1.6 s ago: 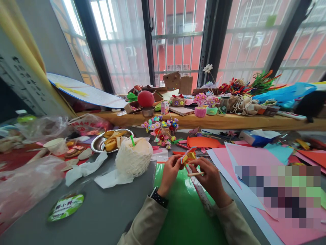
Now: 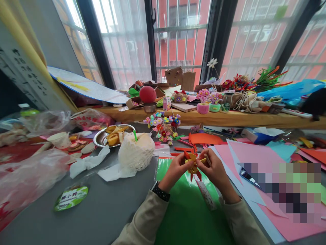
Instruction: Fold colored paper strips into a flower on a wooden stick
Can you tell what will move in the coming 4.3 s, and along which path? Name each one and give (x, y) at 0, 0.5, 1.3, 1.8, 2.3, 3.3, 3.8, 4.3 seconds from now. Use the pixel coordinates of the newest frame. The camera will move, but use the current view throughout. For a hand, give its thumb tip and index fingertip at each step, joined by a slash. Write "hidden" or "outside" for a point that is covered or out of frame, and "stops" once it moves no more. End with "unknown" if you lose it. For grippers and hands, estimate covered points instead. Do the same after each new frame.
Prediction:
thin wooden stick: (207, 161) (208, 165) (204, 165) (205, 167) (203, 168) (205, 164) (206, 161) (204, 163)
left hand: (195, 161)/(194, 159) (194, 164)/(194, 160) (192, 165)/(190, 165) (190, 168)/(192, 164) (189, 169)/(190, 167) (194, 165)/(195, 162) (193, 164)/(197, 165) (192, 160)/(193, 159)
right hand: (197, 161)/(200, 158) (194, 162)/(193, 164) (194, 164)/(196, 167) (193, 166)/(193, 171) (194, 167)/(190, 168) (197, 163)/(194, 163) (199, 162)/(196, 162) (196, 161)/(191, 157)

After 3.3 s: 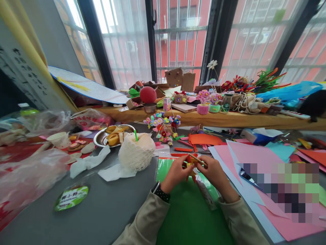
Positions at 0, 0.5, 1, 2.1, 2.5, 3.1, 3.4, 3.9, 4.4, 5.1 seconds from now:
yellow and red folded paper flower: (191, 165) (193, 171) (193, 169) (193, 174) (192, 174) (193, 169) (192, 164) (193, 166) (194, 165) (195, 161)
right hand: (198, 163)/(194, 164) (199, 163)/(196, 162) (196, 162)/(191, 157) (196, 164)/(192, 166) (194, 164)/(190, 163) (199, 162)/(195, 160) (199, 162)/(193, 157) stops

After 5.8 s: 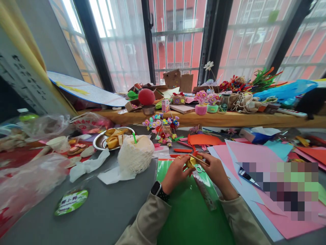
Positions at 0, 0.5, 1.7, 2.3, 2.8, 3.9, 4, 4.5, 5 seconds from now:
yellow and red folded paper flower: (192, 163) (191, 163) (191, 162) (189, 159) (190, 159) (190, 158) (190, 159) (189, 159) (189, 154)
left hand: (195, 170)/(193, 160) (195, 170)/(193, 161) (193, 170)/(193, 162) (192, 165)/(191, 160) (193, 164)/(191, 158) (194, 163)/(190, 155) (194, 164)/(191, 156) (195, 168)/(189, 154) (187, 158)/(184, 149)

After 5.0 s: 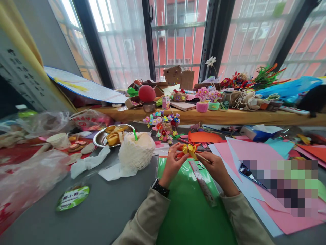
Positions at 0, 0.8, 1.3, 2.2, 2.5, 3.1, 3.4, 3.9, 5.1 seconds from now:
left hand: (188, 155)/(184, 146) (190, 159)/(187, 146) (194, 163)/(182, 140) (193, 161)/(188, 152) (191, 159)/(188, 156) (191, 158)/(189, 158) (190, 158)/(189, 157) (191, 158)/(189, 158) (190, 158)/(186, 160)

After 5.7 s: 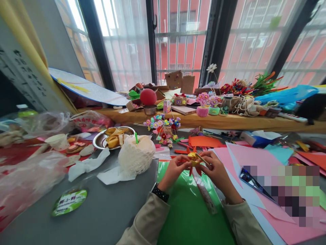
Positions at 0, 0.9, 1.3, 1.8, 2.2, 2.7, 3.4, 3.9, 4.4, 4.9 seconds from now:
yellow and red folded paper flower: (193, 159) (192, 160) (190, 159) (190, 159) (191, 160) (192, 161) (191, 166) stops
thin wooden stick: (208, 164) (208, 164) (207, 168) (210, 169) stops
left hand: (192, 163)/(190, 163) (193, 165)/(189, 165) (192, 164)/(189, 161) (193, 165)/(190, 162) (194, 166)/(191, 162) (196, 167)/(194, 166) (193, 168)/(192, 167) stops
right hand: (197, 164)/(197, 163) (197, 164)/(196, 160) (197, 166)/(195, 169) (195, 165)/(195, 165) (194, 166)/(194, 166) (194, 166)/(196, 169) (193, 168)/(196, 171) stops

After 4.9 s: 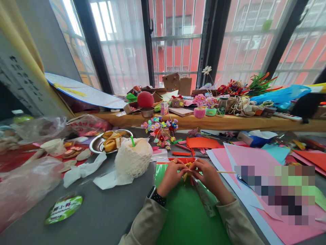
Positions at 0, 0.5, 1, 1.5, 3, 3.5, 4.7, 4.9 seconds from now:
yellow and red folded paper flower: (188, 169) (190, 170) (190, 171) (191, 171) (191, 161) (187, 161) stops
thin wooden stick: (208, 171) (210, 178) (211, 179) (210, 177) (208, 170) (201, 169) stops
left hand: (188, 169)/(190, 171) (190, 171)/(192, 170) (190, 173)/(192, 171) (191, 173)/(192, 172) (188, 165)/(185, 157) (180, 156)/(187, 156) (185, 161)/(191, 162) (185, 160)/(191, 161)
right hand: (190, 170)/(191, 173) (191, 168)/(194, 172) (191, 169)/(198, 178) (191, 170)/(197, 176) (192, 167)/(200, 170) (187, 172)/(195, 171) stops

